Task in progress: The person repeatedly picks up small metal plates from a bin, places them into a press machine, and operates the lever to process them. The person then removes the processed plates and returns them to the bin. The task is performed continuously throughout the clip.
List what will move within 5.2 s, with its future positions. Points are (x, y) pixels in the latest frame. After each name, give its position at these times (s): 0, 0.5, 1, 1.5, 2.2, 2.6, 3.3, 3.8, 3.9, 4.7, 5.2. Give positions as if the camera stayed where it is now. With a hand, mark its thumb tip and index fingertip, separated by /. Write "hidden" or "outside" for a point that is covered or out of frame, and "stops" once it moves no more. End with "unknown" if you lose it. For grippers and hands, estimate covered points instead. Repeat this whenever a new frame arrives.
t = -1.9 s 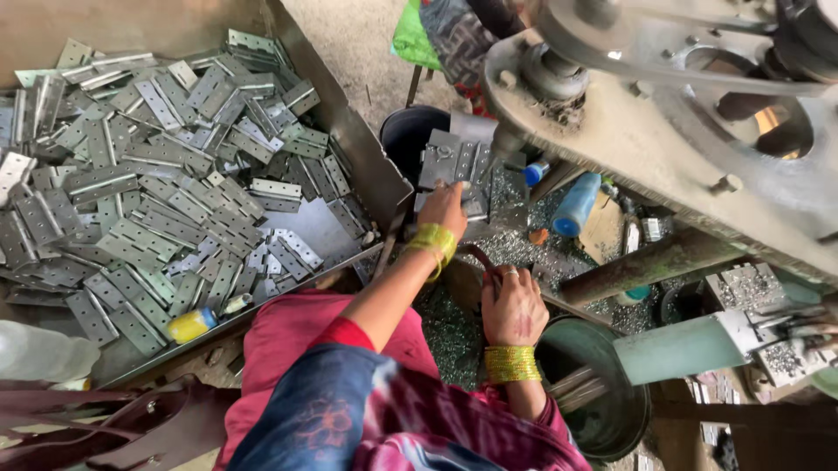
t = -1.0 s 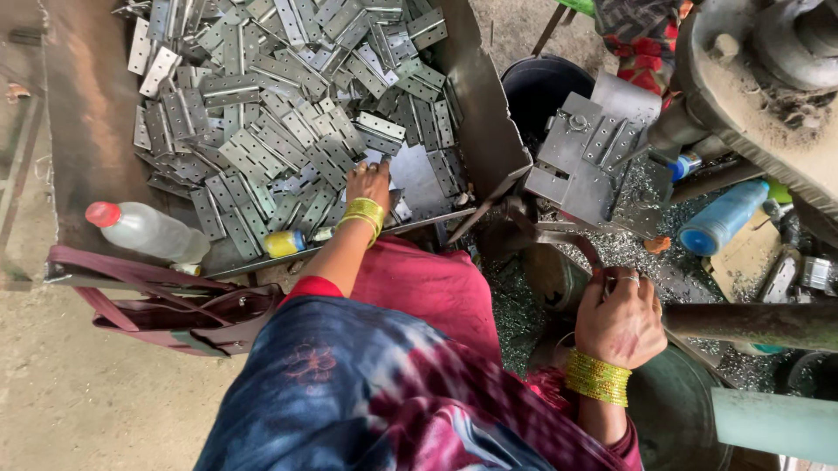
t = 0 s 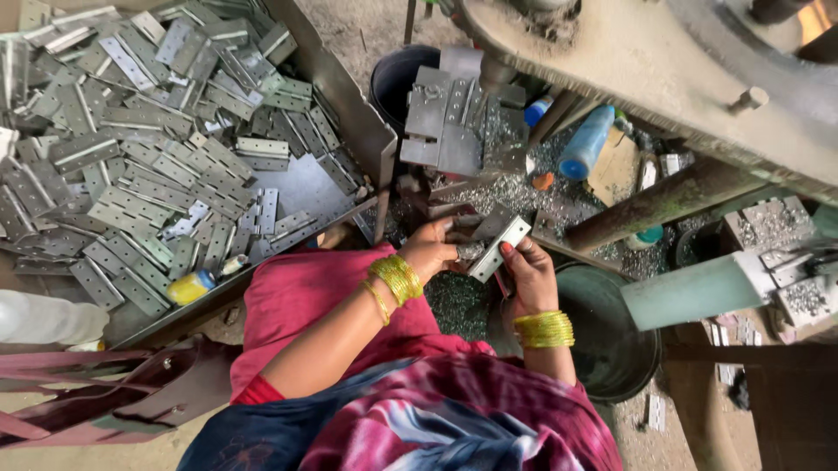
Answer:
curved metal press lever: (461, 212) (475, 232) (478, 256) (477, 254) (476, 259) (492, 231) (476, 217) (477, 210) (475, 208) (483, 216) (481, 249)
steel hinge plates: (495, 243) (454, 144) (445, 119) (445, 109) (449, 92) (444, 132) (444, 143) (453, 140) (449, 146) (446, 126) (445, 129)
left hand: (462, 251)/(472, 221) (457, 183)/(450, 183) (458, 159)/(457, 159) (454, 148)/(453, 132) (459, 128)/(454, 111) (460, 168)/(454, 148) (445, 172)/(445, 162) (465, 171)/(452, 153) (453, 175)/(454, 153) (457, 158)/(456, 145) (458, 160)/(458, 145)
right hand: (501, 247)/(499, 238) (463, 258)/(493, 232) (473, 279)/(488, 271) (473, 278)/(489, 272) (474, 275)/(481, 273) (487, 241)/(506, 222) (486, 227)/(496, 220) (480, 220)/(489, 208) (480, 220)/(489, 210) (482, 237)/(502, 220) (479, 266)/(494, 266)

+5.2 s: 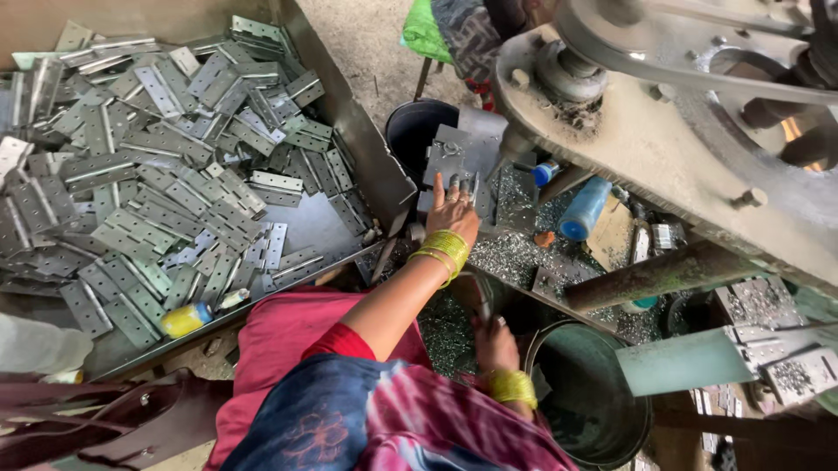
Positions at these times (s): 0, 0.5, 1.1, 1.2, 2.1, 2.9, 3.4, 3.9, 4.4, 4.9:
curved metal press lever: (482, 301) (479, 305) (490, 292) (482, 309) (498, 256) (497, 272) (486, 290) (484, 305) stops
steel hinge plates: (461, 186) (462, 176) (469, 156) (472, 154) (475, 160) hidden hidden hidden hidden hidden
steel hinge plates: (297, 263) (297, 263) (297, 263) (297, 263) (291, 240) (475, 166) (471, 163) (466, 166) (463, 160) (463, 148)
left hand: (467, 214)/(468, 199) (476, 205)/(476, 190) (474, 192)/(471, 179) (474, 195)/(472, 178) (320, 267)/(310, 246) (480, 204)/(483, 188) (467, 217)/(469, 217) (471, 201)/(469, 178) (470, 187)/(469, 165) (471, 185)/(469, 180)
right hand: (478, 318)/(492, 319) (478, 320)/(490, 315) (484, 318)/(497, 317) (482, 320)/(495, 319) (532, 240)/(532, 242) (495, 289)/(516, 269) (481, 320)/(497, 299) (483, 319)/(496, 318) (478, 319)/(494, 322) (475, 328)/(490, 328)

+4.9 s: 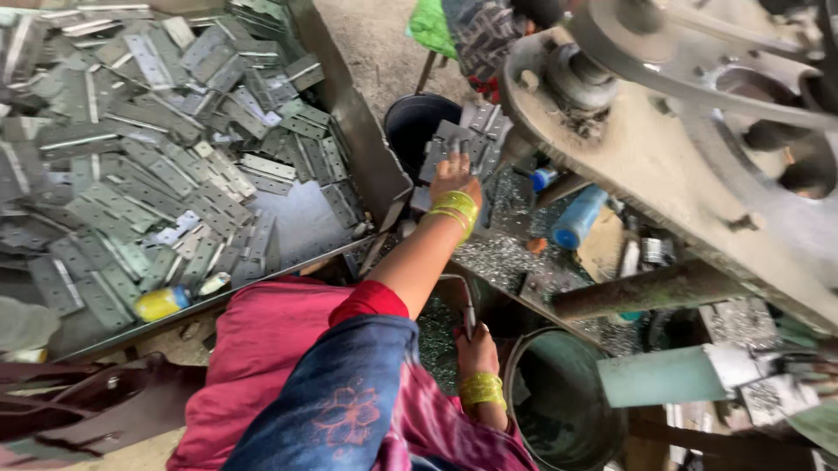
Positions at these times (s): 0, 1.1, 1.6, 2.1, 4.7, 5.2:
curved metal press lever: (469, 311) (480, 275) (465, 314) (468, 312) (480, 256) (481, 269)
steel hinge plates: (461, 149) (468, 195) (462, 182) (459, 176) hidden (478, 161)
steel hinge plates: hidden (260, 238) (260, 238) (260, 238) (267, 206) (281, 206)
left hand: (466, 187)/(464, 182) (469, 227)/(454, 226) (464, 213)/(460, 210) (469, 203)/(472, 182) (294, 205)/(287, 201) (293, 217)/(291, 213)
right hand: (459, 330)/(474, 331) (493, 272)/(501, 266) (461, 330)/(475, 323) (461, 329)/(477, 331) (495, 271)/(508, 268) (493, 292)/(507, 284)

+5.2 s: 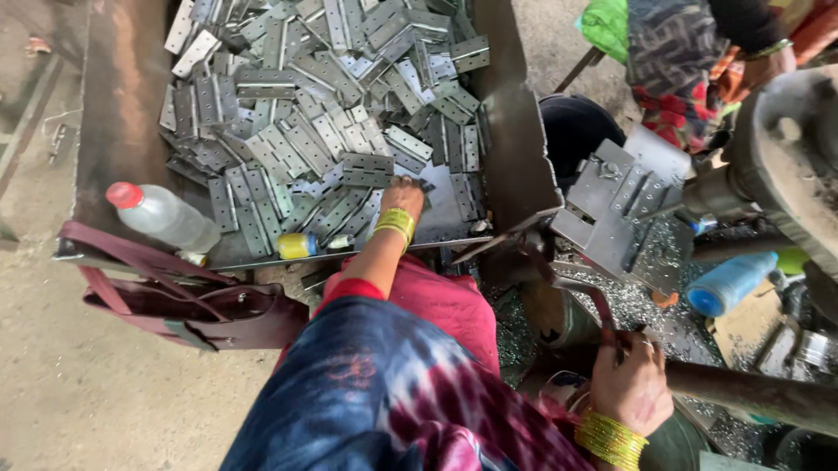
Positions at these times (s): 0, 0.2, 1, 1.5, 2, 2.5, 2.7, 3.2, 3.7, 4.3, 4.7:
curved metal press lever: (602, 311) (601, 308) (588, 312) (580, 325) (582, 325) (559, 342) (577, 334) (617, 339) (611, 331) (594, 320) (595, 317)
steel hinge plates: (411, 186) (411, 209) (606, 225) (610, 201) (619, 191) (620, 183) (622, 179) (671, 218) (622, 217) (618, 192) (625, 180)
left hand: (414, 197)/(413, 191) (416, 218)/(419, 215) (584, 259)/(575, 254) (601, 238)/(596, 229) (604, 227)/(600, 219) (614, 214)/(611, 204) (614, 212)/(616, 198) (649, 251)/(662, 241) (602, 261)/(600, 252) (607, 234)/(609, 219) (612, 218)/(615, 205)
right hand: (610, 341)/(629, 338) (606, 338)/(620, 335) (579, 329)/(613, 311) (566, 347)/(581, 351) (560, 350)/(575, 355) (553, 354)/(567, 360) (564, 351)/(578, 357) (654, 327)/(658, 330) (641, 329)/(650, 333) (579, 351)/(596, 351) (580, 351)/(591, 353)

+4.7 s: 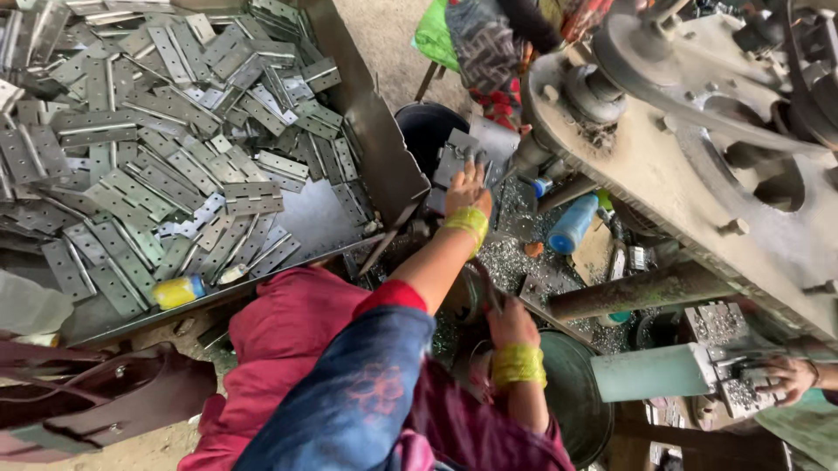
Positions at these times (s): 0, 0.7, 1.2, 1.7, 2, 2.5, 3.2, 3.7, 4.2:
curved metal press lever: (487, 284) (476, 299) (477, 298) (473, 306) (484, 278) (485, 270) (489, 258) stops
steel hinge plates: hidden hidden hidden hidden hidden hidden (325, 226) (337, 229) (452, 211)
left hand: (475, 197)/(476, 186) (476, 203)/(475, 190) (471, 207)/(470, 196) (467, 197)/(469, 183) (473, 205)/(473, 191) (471, 215)/(469, 207) (334, 230)/(339, 219) (330, 243)/(320, 223) (442, 223)/(450, 216)
right hand: (483, 317)/(492, 316) (474, 322)/(487, 325) (476, 316)/(489, 318) (470, 323)/(481, 325) (481, 297)/(499, 300) (491, 299)/(501, 295) (508, 266)/(522, 271) (506, 262)/(521, 267) (492, 275)/(504, 280)

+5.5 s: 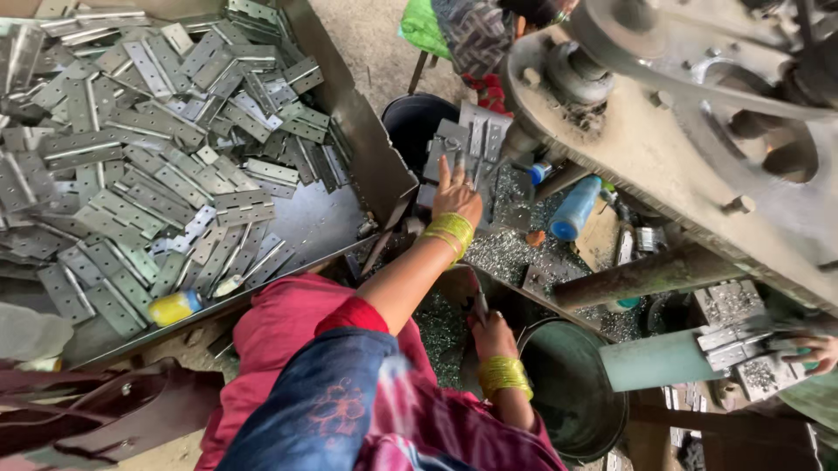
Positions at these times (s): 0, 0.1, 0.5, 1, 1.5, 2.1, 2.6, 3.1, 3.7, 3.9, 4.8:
curved metal press lever: (478, 296) (487, 284) (482, 288) (470, 307) (483, 268) (486, 263) (475, 292) (483, 287) (473, 304) (477, 289) (495, 268)
steel hinge plates: (465, 170) (471, 162) (470, 163) (470, 150) (459, 215) (463, 195) (460, 176) (465, 157) (472, 153) (457, 152) (478, 157)
steel hinge plate: (244, 207) (244, 207) (244, 207) (244, 207) (244, 207) (244, 207) (244, 207) (244, 207) (244, 207) (247, 210) (263, 224)
left hand: (467, 196)/(468, 186) (468, 193)/(467, 190) (470, 199)/(469, 187) (472, 182)/(470, 171) (463, 224)/(471, 218) (455, 230)/(451, 222) (463, 205)/(464, 187) (458, 196)/(464, 180) (480, 181)/(475, 170) (477, 194)/(472, 183) (277, 223)/(276, 223)
right hand: (472, 317)/(485, 316) (479, 312)/(491, 308) (470, 315)/(483, 316) (470, 318)/(485, 322) (498, 271)/(507, 271) (499, 264)/(507, 264) (472, 312)/(486, 311) (473, 311)/(484, 312) (476, 313)/(489, 311) (472, 315)/(482, 322) (523, 260)/(524, 259)

